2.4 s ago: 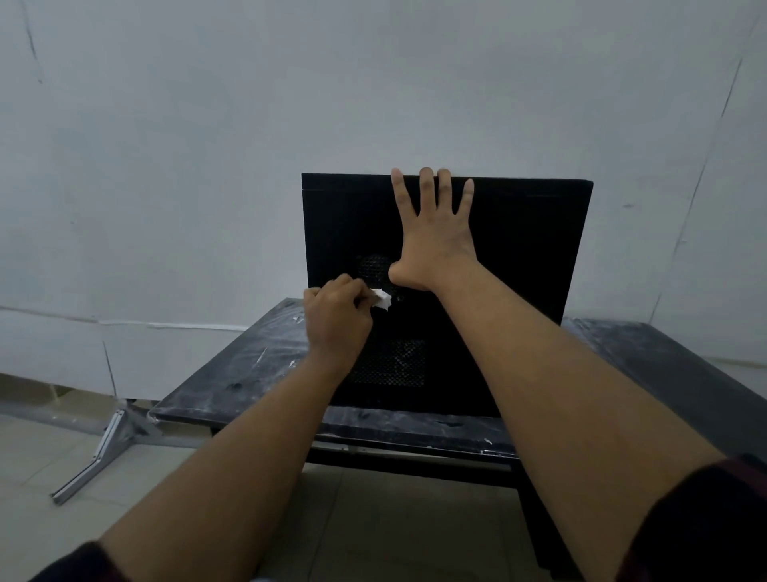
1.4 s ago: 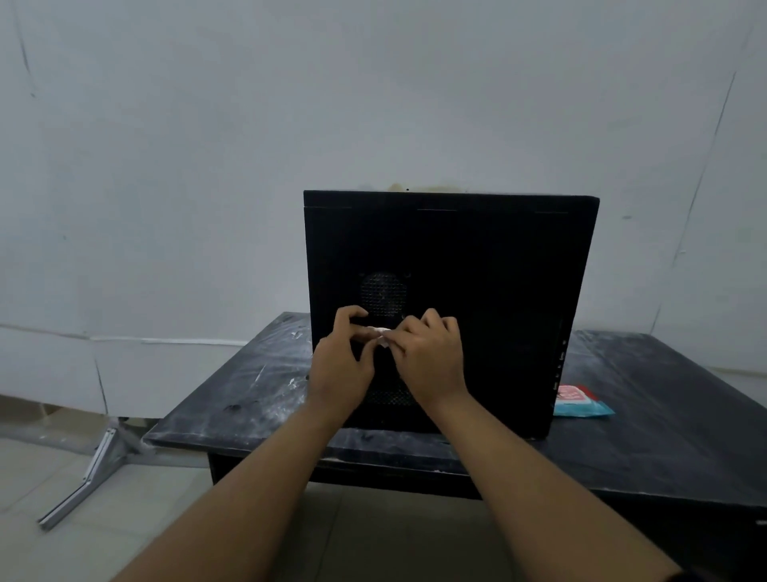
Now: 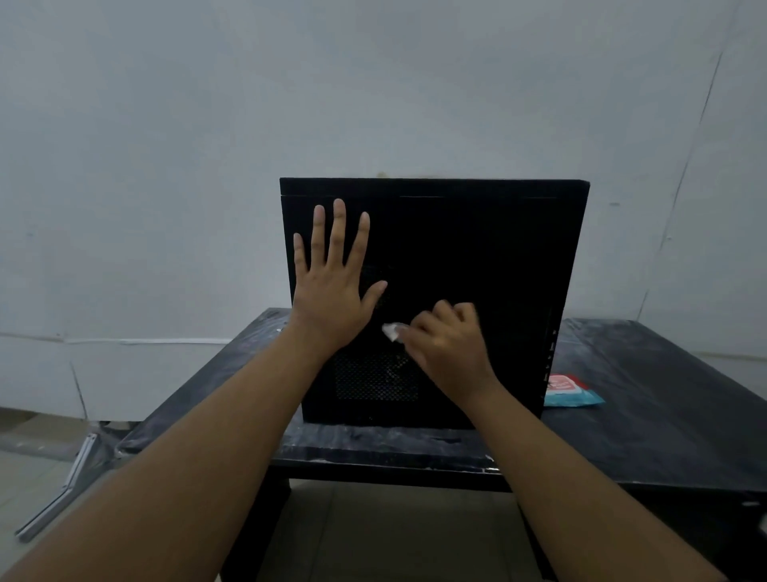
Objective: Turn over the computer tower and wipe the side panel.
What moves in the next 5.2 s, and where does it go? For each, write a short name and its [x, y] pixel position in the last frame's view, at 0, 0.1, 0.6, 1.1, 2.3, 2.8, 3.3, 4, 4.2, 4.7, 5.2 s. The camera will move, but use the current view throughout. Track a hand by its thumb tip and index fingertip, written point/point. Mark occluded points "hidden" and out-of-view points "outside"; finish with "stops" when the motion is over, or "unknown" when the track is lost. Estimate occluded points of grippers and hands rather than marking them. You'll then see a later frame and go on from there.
white wet wipe: [392, 331] [425, 297] [429, 288] [448, 302] [471, 299] [485, 302] [523, 298] [530, 341] [548, 308] [543, 315] [545, 333]
left hand: [384, 280]/[358, 216] [381, 283]/[358, 219] [372, 332]/[365, 279] [427, 401]/[406, 355] stops
right hand: [407, 326]/[406, 329] [438, 299]/[439, 303] [446, 289]/[444, 293] [463, 306]/[466, 308] [486, 301]/[487, 300] [499, 305]/[501, 303] [534, 302]/[539, 298] [535, 351]/[538, 341] [553, 316]/[559, 308] [550, 321]/[553, 315] [550, 341]/[551, 338]

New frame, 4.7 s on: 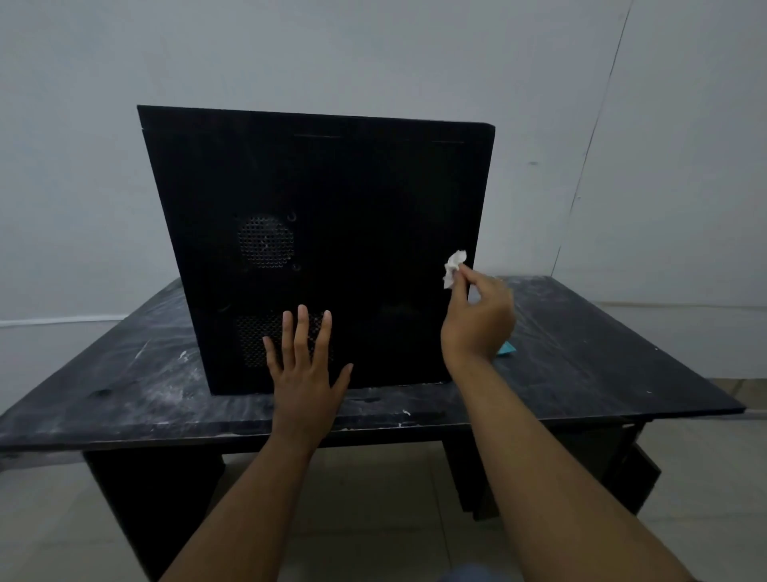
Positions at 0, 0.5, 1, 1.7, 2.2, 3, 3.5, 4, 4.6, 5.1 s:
white wet wipe: [454, 268] [457, 286] [454, 290] [450, 260] [417, 275] [346, 351] [335, 326] [424, 288] [366, 342] [419, 303]
left hand: [348, 364]/[319, 316] [348, 364]/[319, 317] [348, 364]/[320, 316] [347, 364]/[320, 316] [345, 363]/[319, 317] [325, 360]/[302, 319] stops
right hand: [461, 273]/[464, 268] [462, 293]/[463, 291] [460, 294]/[462, 293] [460, 265]/[461, 267] [429, 278]/[432, 281] [354, 352]/[356, 350] [344, 327]/[347, 328] [441, 295]/[440, 297] [376, 345]/[379, 345] [431, 306]/[432, 305]

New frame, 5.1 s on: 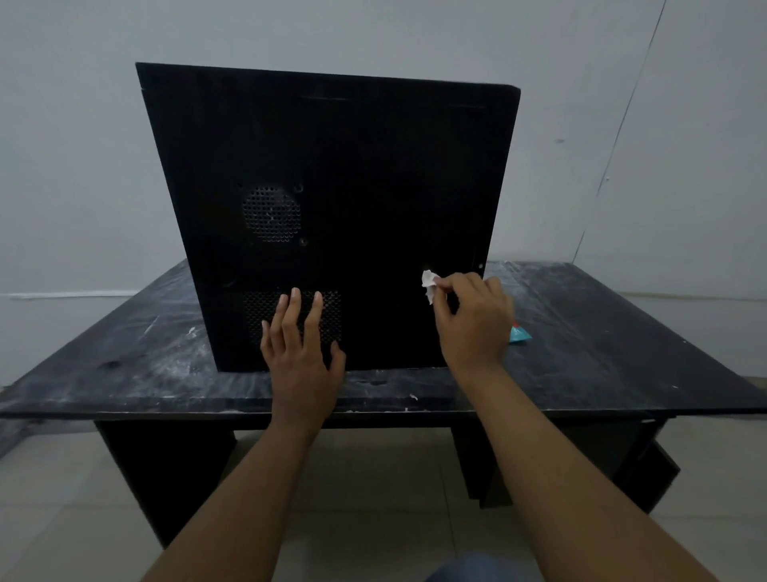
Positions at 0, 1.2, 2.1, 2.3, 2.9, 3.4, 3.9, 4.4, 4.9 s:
white wet wipe: [430, 283] [436, 335] [378, 329] [383, 297] [352, 336] [335, 321] [307, 292] [232, 256] [241, 315]
left hand: [332, 342]/[309, 297] [333, 342]/[311, 298] [333, 342]/[312, 298] [333, 341]/[312, 299] [346, 346]/[343, 328] [326, 330]/[323, 320] [293, 295]/[294, 292] [221, 266]/[217, 265] [228, 324]/[228, 317]
right hand: [444, 287]/[444, 287] [445, 336]/[449, 338] [390, 326]/[390, 323] [401, 292]/[399, 294] [363, 328]/[366, 332] [344, 333]/[355, 307] [334, 337]/[339, 296] [322, 352]/[323, 295] [320, 355]/[323, 299]

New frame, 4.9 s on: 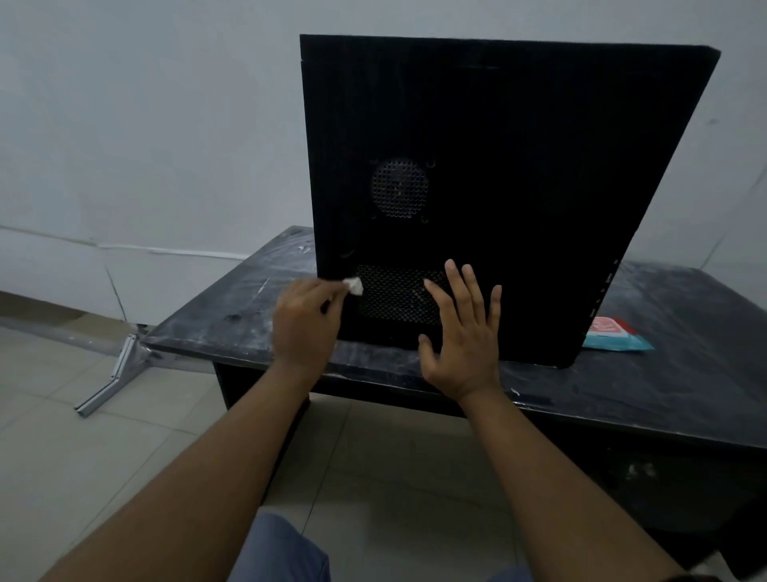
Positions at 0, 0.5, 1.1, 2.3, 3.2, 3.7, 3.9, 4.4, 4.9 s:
white wet wipe: [354, 286] [348, 319] [345, 311] [341, 309] [370, 341] [339, 336] [390, 343] [356, 338] [398, 328]
left hand: [342, 293]/[342, 286] [341, 325]/[343, 319] [337, 317]/[340, 312] [334, 314]/[333, 311] [361, 345]/[365, 339] [329, 340]/[332, 334] [377, 344]/[382, 341] [343, 345]/[348, 338] [384, 330]/[390, 324]

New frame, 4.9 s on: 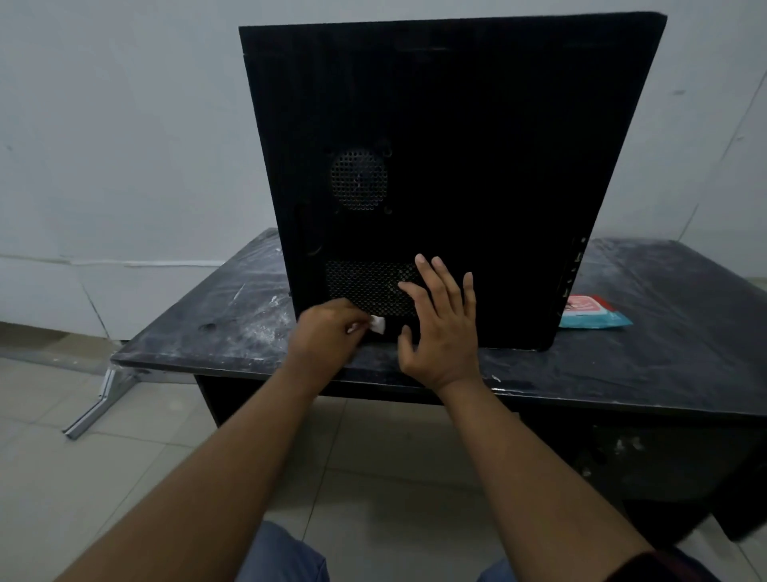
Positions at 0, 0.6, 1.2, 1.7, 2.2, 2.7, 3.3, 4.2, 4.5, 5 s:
white wet wipe: [375, 324] [390, 322] [398, 335] [370, 328] [414, 326] [447, 277] [467, 305] [440, 320] [474, 346] [493, 317]
left hand: [361, 328]/[366, 321] [381, 328]/[380, 320] [346, 317]/[332, 296] [365, 313]/[286, 280] [363, 312]/[290, 284] [370, 313]/[342, 270] [408, 313]/[401, 262] [409, 317]/[401, 263] stops
right hand: [408, 328]/[407, 282] [408, 321]/[415, 291] [416, 329]/[421, 341] [388, 337]/[381, 332] [435, 326]/[429, 328] [472, 272]/[463, 273] [491, 300]/[481, 298] [458, 325]/[455, 331] [489, 352]/[488, 354] [509, 321]/[504, 318]

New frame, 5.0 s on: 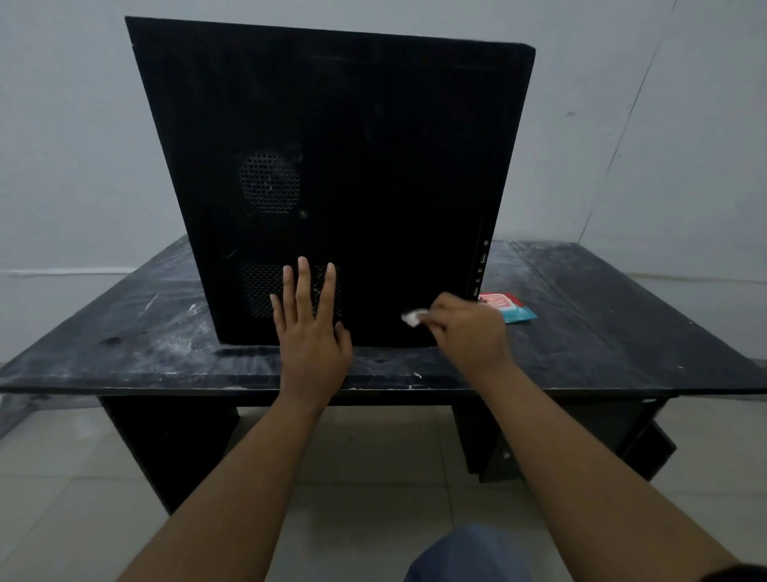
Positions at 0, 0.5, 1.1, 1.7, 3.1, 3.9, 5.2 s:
white wet wipe: [413, 317] [401, 318] [423, 311] [414, 321] [411, 338] [331, 242] [469, 261]
left hand: [336, 322]/[322, 267] [337, 323]/[322, 267] [336, 322]/[322, 267] [337, 323]/[322, 268] [336, 323]/[321, 268] [332, 327]/[314, 271] [429, 330]/[417, 272]
right hand: [428, 320]/[424, 317] [414, 318]/[414, 320] [437, 314]/[437, 312] [431, 324]/[430, 322] [434, 350]/[431, 346] [344, 248]/[344, 248] [483, 265]/[484, 270]

